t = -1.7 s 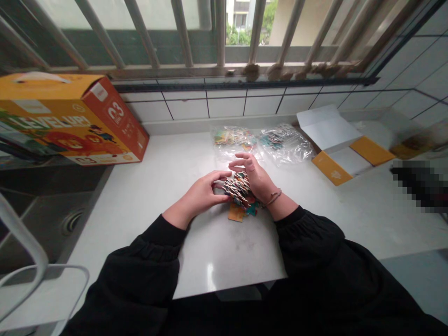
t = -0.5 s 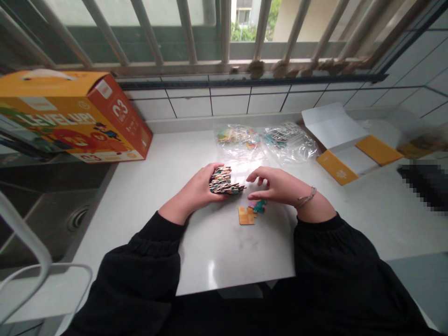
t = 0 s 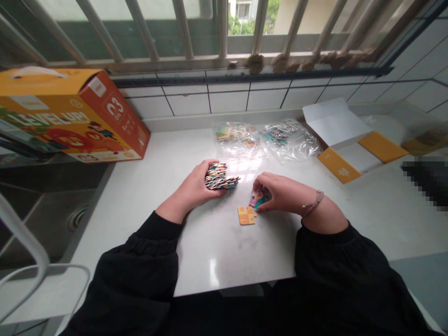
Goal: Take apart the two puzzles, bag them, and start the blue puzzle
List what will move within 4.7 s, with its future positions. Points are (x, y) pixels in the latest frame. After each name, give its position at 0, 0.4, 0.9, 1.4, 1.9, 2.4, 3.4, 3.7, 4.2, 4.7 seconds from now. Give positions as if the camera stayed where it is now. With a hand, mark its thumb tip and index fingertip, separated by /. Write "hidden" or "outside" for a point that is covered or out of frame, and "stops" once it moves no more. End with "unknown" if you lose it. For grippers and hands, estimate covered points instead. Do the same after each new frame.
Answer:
bunch of jigsaw pieces: (220, 177) (220, 178) (223, 178) (222, 178) (221, 178) (221, 177) (230, 177) (229, 180) (227, 183) (229, 179)
teal and purple jigsaw piece: (258, 199) (237, 187) hidden hidden hidden hidden hidden hidden hidden hidden
orange-backed jigsaw piece: (246, 216) (246, 216) (246, 216) (247, 208) (235, 190) hidden hidden hidden hidden hidden
left hand: (226, 193)/(222, 164) (230, 194)/(224, 164) (229, 194)/(224, 164) (229, 193)/(224, 165) (230, 193)/(223, 164) (231, 192)/(223, 164) (239, 179)/(231, 159) (221, 161)/(227, 157) (229, 207)/(229, 164) (228, 195)/(229, 171)
right hand: (259, 208)/(257, 194) (239, 188)/(238, 186) (251, 216)/(253, 196) (253, 214)/(250, 207) (241, 191)/(242, 200) (232, 197)/(232, 198) (225, 197)/(224, 161) (223, 202)/(226, 164) (227, 202)/(228, 162) (234, 191)/(232, 169)

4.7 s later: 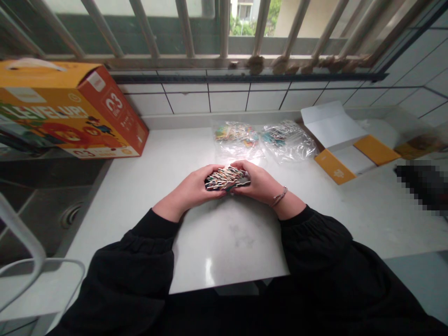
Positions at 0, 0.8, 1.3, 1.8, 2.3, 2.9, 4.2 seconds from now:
bunch of jigsaw pieces: (227, 178) (226, 170) (223, 171) (226, 182) (232, 188) (225, 188) (231, 186)
left hand: (226, 194)/(227, 170) (213, 173)/(209, 159) (216, 176)/(213, 158) (223, 212)/(226, 187) (197, 222)/(196, 198) (163, 189)/(153, 177) (181, 201)/(187, 186)
right hand: (232, 191)/(230, 168) (247, 168)/(247, 163) (233, 180)/(230, 160) (237, 207)/(232, 183) (270, 213)/(274, 186) (239, 201)/(237, 181) (254, 172)/(244, 167)

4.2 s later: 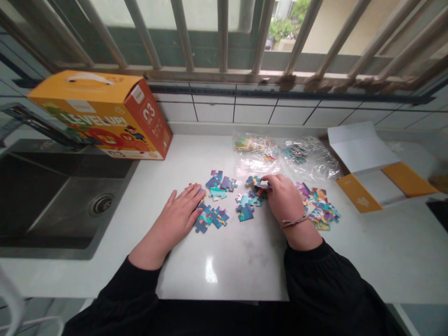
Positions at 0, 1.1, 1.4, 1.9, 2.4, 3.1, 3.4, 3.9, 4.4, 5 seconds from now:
left hand: (199, 207)/(205, 193) (218, 212)/(218, 190) (217, 217)/(220, 199) (208, 217)/(214, 208) (202, 210)/(205, 193) (199, 222)/(201, 214) (197, 217)/(201, 208) (213, 224)/(218, 210) (248, 215)/(251, 200) (256, 224)/(261, 211)
right hand: (273, 187)/(262, 180) (229, 200)/(226, 185) (226, 206)/(225, 205) (221, 209)/(220, 191) (218, 217)/(218, 192) (217, 250)/(213, 220) (217, 250)/(215, 218) (248, 222)/(254, 197) (255, 214)/(259, 192) (264, 211)/(260, 200)

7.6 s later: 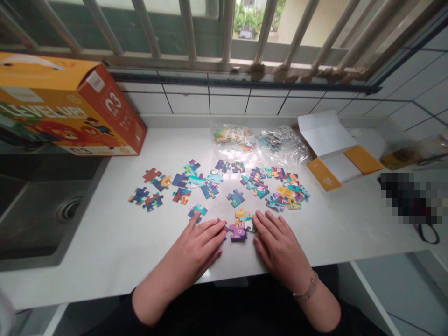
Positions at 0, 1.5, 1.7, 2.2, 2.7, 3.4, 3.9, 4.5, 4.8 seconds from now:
brown corner jigsaw piece: hidden hidden (200, 238) (173, 244) (142, 240) (139, 235) stops
purple monster-face jigsaw piece: (238, 231) (208, 216) (211, 218) (199, 217) (173, 216) stops
jigsaw piece with white figure: (244, 219) (244, 219) (249, 216) (229, 221) (202, 209) (187, 207) stops
dark purple jigsaw piece: hidden (267, 226) (265, 227) (260, 221) (252, 209) (252, 209) (243, 202) hidden hidden
pink and teal jigsaw piece: hidden hidden hidden hidden (264, 234) (299, 224) (319, 209) stops
left hand: (219, 247)/(229, 235) (229, 242)/(234, 222) (251, 255)/(254, 228) (223, 255)/(233, 233) (198, 250)/(205, 222) (243, 231)/(245, 214) (253, 227)/(254, 204) (248, 203)/(248, 184) (254, 204)/(254, 186)
right hand: (258, 239)/(251, 219) (260, 225)/(265, 211) (258, 224)/(261, 213) (265, 228)/(263, 226) (261, 236)/(261, 226) (298, 229)/(300, 219) (285, 214)/(285, 198) (255, 212)/(250, 194) (257, 198)/(251, 182)

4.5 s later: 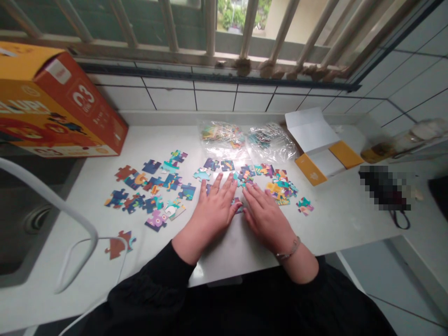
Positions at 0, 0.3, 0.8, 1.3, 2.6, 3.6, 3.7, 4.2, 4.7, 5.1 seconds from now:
pink jigsaw piece with orange back: hidden hidden hidden hidden (255, 190) (252, 185) (252, 186) (258, 182) (254, 182) (253, 180)
left hand: (238, 202)/(238, 182) (245, 203)/(244, 184) (223, 195)/(217, 180) (248, 221)/(250, 198) (237, 211)/(246, 209) (240, 211)/(245, 203) (240, 211)/(244, 203) stops
right hand: (246, 211)/(240, 192) (248, 197)/(241, 181) (236, 204)/(231, 185) (268, 199)/(270, 188) (261, 194)/(255, 191) (263, 185)/(257, 180) (262, 185)/(259, 179) (256, 189)/(251, 183) (250, 186)/(250, 174) (279, 188)/(283, 180)

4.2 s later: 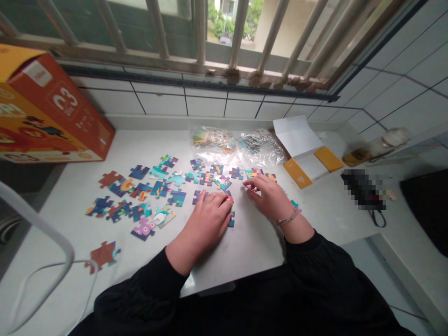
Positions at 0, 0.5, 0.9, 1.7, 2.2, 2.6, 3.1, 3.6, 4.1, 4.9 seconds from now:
red and teal jigsaw piece with orange back: hidden hidden hidden (267, 192) (270, 194) (273, 192) (255, 213) (257, 209) (257, 209) hidden
right hand: (247, 193)/(242, 187) (241, 190)/(241, 178) (269, 191)/(273, 184) (262, 209)/(262, 198) (270, 203)/(273, 191) (272, 195)/(275, 187) (260, 220)/(257, 209) (272, 204)/(274, 189) (267, 188)/(274, 174) (241, 245)/(243, 224)

